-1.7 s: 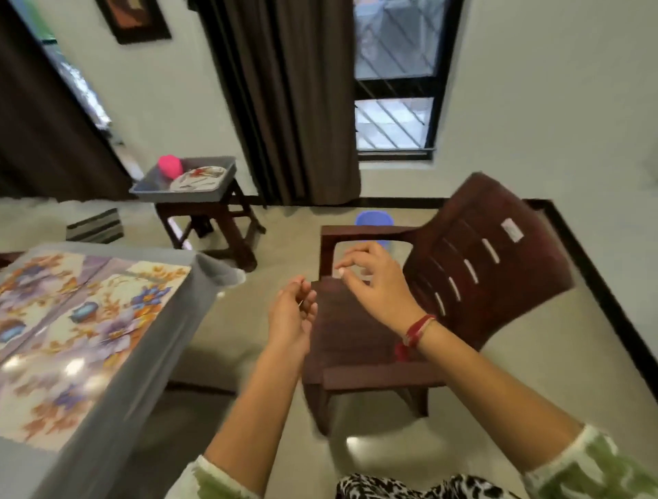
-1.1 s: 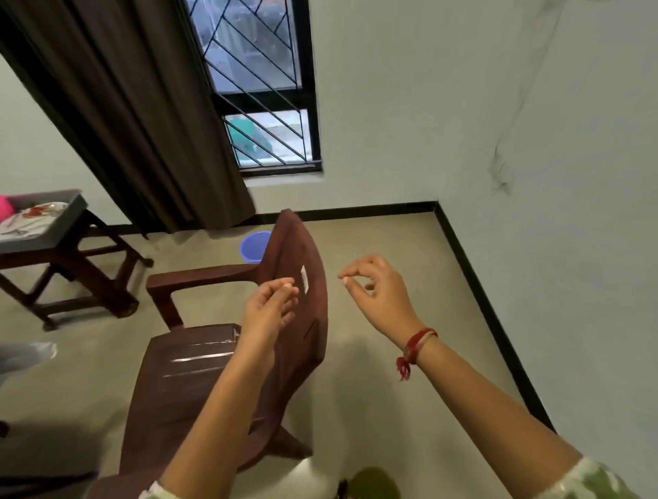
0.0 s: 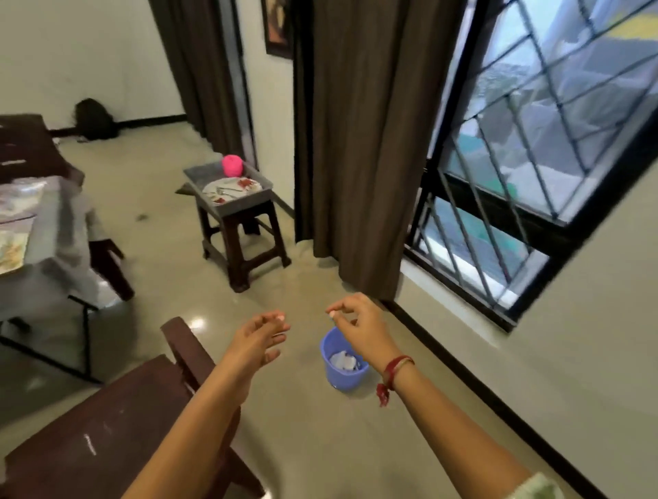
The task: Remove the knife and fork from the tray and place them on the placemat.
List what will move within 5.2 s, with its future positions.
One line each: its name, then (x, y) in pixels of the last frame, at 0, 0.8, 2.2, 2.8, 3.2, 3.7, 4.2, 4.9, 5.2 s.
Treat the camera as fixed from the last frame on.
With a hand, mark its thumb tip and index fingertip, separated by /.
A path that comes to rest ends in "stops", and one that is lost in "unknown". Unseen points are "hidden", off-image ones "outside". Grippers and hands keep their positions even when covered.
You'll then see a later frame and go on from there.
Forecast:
steel fork: hidden hidden (214, 182) (233, 176) (241, 184) (242, 176) (237, 181) (240, 168) (247, 160)
steel fork: hidden hidden (227, 180) (227, 180) (227, 180) (227, 180) (227, 181) (218, 176) (214, 174)
left hand: (282, 316)/(287, 313) (184, 216)/(187, 216) (189, 159)/(192, 161) (200, 168)/(202, 170) (209, 169)/(211, 170) (216, 168)/(217, 170) (222, 172)/(223, 172) (232, 177)/(233, 174) (228, 164)/(231, 165)
right hand: (331, 313)/(325, 315) (216, 199)/(212, 201) (219, 180)/(220, 181) (228, 176)/(230, 178) (239, 186)/(244, 184) (244, 176)/(242, 179) (235, 179)/(239, 184) (235, 167)/(237, 172) (243, 161)/(242, 164)

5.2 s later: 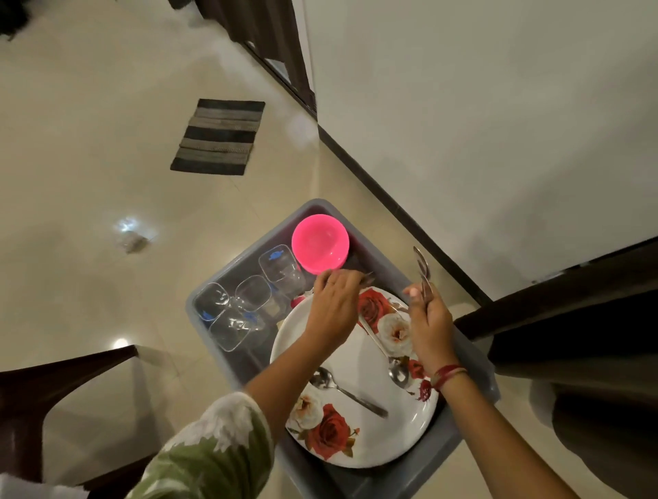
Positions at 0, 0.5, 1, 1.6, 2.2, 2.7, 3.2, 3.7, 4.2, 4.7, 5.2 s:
steel fork: (424, 280) (360, 305) (330, 301) (363, 348) (328, 372) outside outside outside hidden outside outside
steel fork: hidden hidden hidden (349, 368) (308, 472) outside hidden hidden hidden hidden outside
steel fork: hidden (308, 360) (290, 377) (284, 405) (229, 484) outside outside outside outside outside outside
steel fork: (307, 301) (288, 303) (273, 327) (277, 377) (212, 427) outside outside outside hidden outside outside
left hand: (355, 290)/(361, 286) (285, 316)/(295, 308) (269, 336)/(280, 330) (279, 363)/(286, 351) (209, 421)/(201, 420) outside outside outside unknown
right hand: (413, 290)/(403, 289) (358, 307)/(350, 327) (332, 296)/(331, 296) (361, 312)/(333, 314) (305, 344)/(313, 371) outside outside outside unknown

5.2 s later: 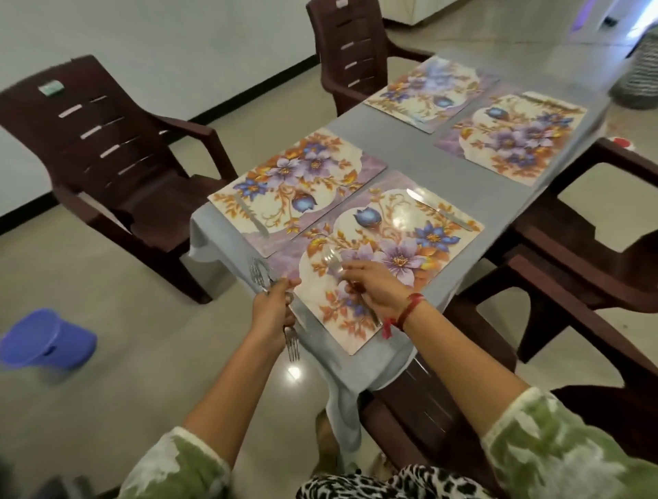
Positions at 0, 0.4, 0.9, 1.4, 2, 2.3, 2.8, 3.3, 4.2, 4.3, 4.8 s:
steel fork: (347, 280) (336, 290) (320, 285) (321, 290) (319, 289) (327, 296) stops
steel fork: (284, 303) (278, 274) (271, 285) (276, 291) (283, 295) (296, 311) (338, 373) outside outside outside outside
steel fork: (290, 337) (294, 326) (271, 315) (276, 319) (281, 325) (294, 347) (332, 429) outside outside outside outside
steel fork: (264, 284) (266, 268) (245, 264) (248, 270) (255, 275) (271, 293) (300, 356) outside outside outside outside
left hand: (286, 280)/(299, 284) (306, 270)/(301, 276) (273, 257)/(276, 265) (265, 267)/(271, 271) (271, 269)/(277, 278) (284, 287)/(290, 294) (324, 344)/(332, 353) outside outside outside outside
right hand: (341, 276)/(332, 270) (328, 287)/(325, 284) (323, 293)/(321, 289) (327, 297)/(324, 293) (329, 291)/(330, 289) (310, 311)/(310, 315) (342, 390)/(330, 375) outside outside outside outside

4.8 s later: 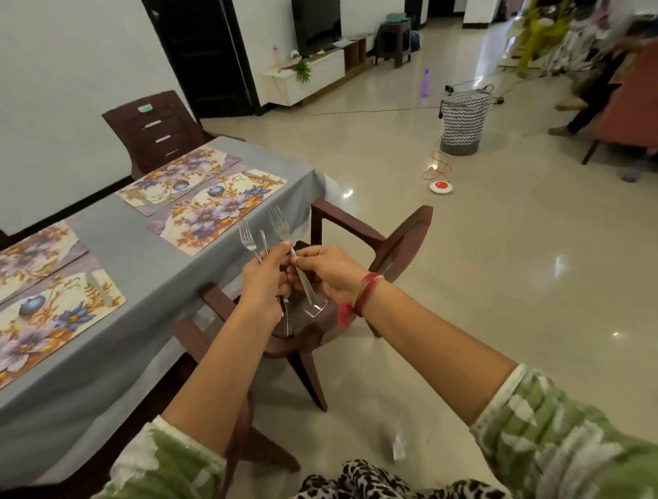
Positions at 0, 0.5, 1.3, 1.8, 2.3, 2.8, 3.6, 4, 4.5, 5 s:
steel fork: (295, 257) (367, 179) (316, 135) (286, 154) (228, 168) (190, 204) (183, 228) stops
steel fork: (284, 309) (375, 210) (348, 165) (324, 172) (239, 177) (199, 215) (189, 236) (188, 236) (240, 165) (243, 134)
steel fork: (254, 250) (342, 177) (314, 151) (290, 165) (231, 178) (191, 217) (185, 236) (189, 236) (213, 169) (241, 136)
left hand: (290, 245)/(291, 251) (363, 170)/(366, 173) (322, 147)/(325, 149) (295, 160)/(298, 163) (239, 177)/(242, 172) (203, 210)/(200, 211) (194, 231)/(196, 230) (193, 231)/(192, 232) (212, 168)/(214, 164) (232, 132)/(228, 131)
right hand: (290, 261)/(282, 265) (370, 183)/(372, 179) (320, 140)/(321, 135) (284, 154)/(284, 152) (223, 169)/(224, 164) (189, 201)/(187, 196) (175, 222)/(173, 227) (168, 217)/(173, 219) (224, 163)/(224, 167) (247, 138)/(251, 133)

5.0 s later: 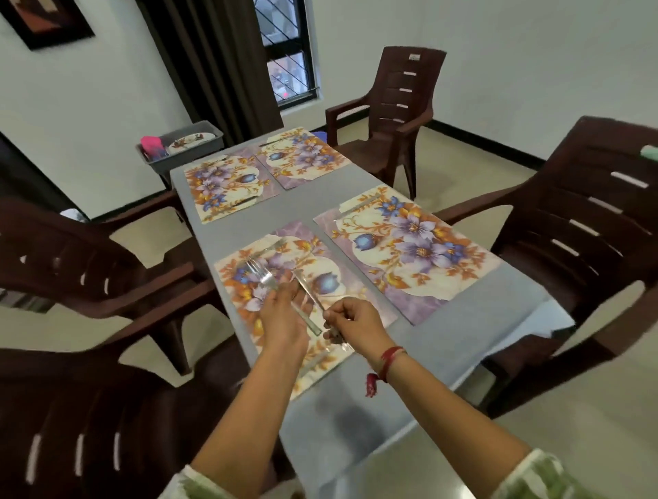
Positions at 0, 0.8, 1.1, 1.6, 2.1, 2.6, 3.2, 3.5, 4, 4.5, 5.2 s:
steel fork: (317, 305) (480, 239) (447, 237) (439, 270) stops
steel fork: (283, 296) (427, 275) (405, 246) (407, 265) (409, 270) (444, 261) (571, 306) outside outside outside (580, 71)
left hand: (289, 279)/(295, 273) (444, 267)/(444, 268) (427, 256)/(420, 252) (421, 280)/(422, 275) (421, 280)/(417, 281) (433, 261)/(441, 261) (547, 297)/(536, 284) (652, 293)/(616, 291) outside outside (560, 75)/(562, 73)
right hand: (328, 315)/(328, 322) (475, 246)/(470, 245) (452, 230)/(449, 232) (456, 257)/(460, 258) (458, 253)/(464, 252) (465, 262)/(471, 263) (569, 309)/(562, 316) outside outside outside (575, 79)/(580, 78)

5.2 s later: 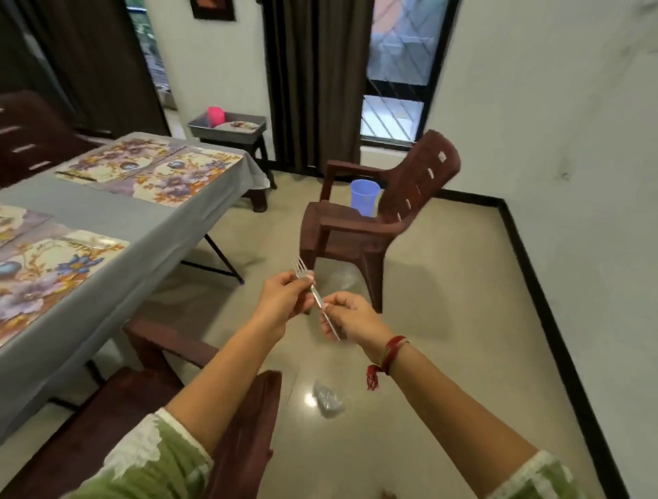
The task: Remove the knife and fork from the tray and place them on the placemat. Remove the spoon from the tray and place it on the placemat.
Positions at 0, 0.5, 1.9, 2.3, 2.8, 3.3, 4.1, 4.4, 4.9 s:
steel fork: (318, 298) (285, 218) (159, 180) (150, 196) stops
left hand: (311, 279)/(313, 279) (281, 204)/(279, 207) (155, 177)/(155, 172) (143, 188)/(133, 190) (144, 189)/(133, 192) (149, 170)/(145, 165) (281, 201)/(283, 199) (311, 208)/(314, 206) (399, 179)/(405, 179)
right hand: (323, 306)/(319, 309) (284, 216)/(282, 220) (161, 174)/(159, 174) (145, 186)/(148, 187) (146, 187)/(147, 188) (176, 162)/(176, 158) (286, 174)/(286, 172) (310, 179)/(313, 176) (412, 150)/(416, 151)

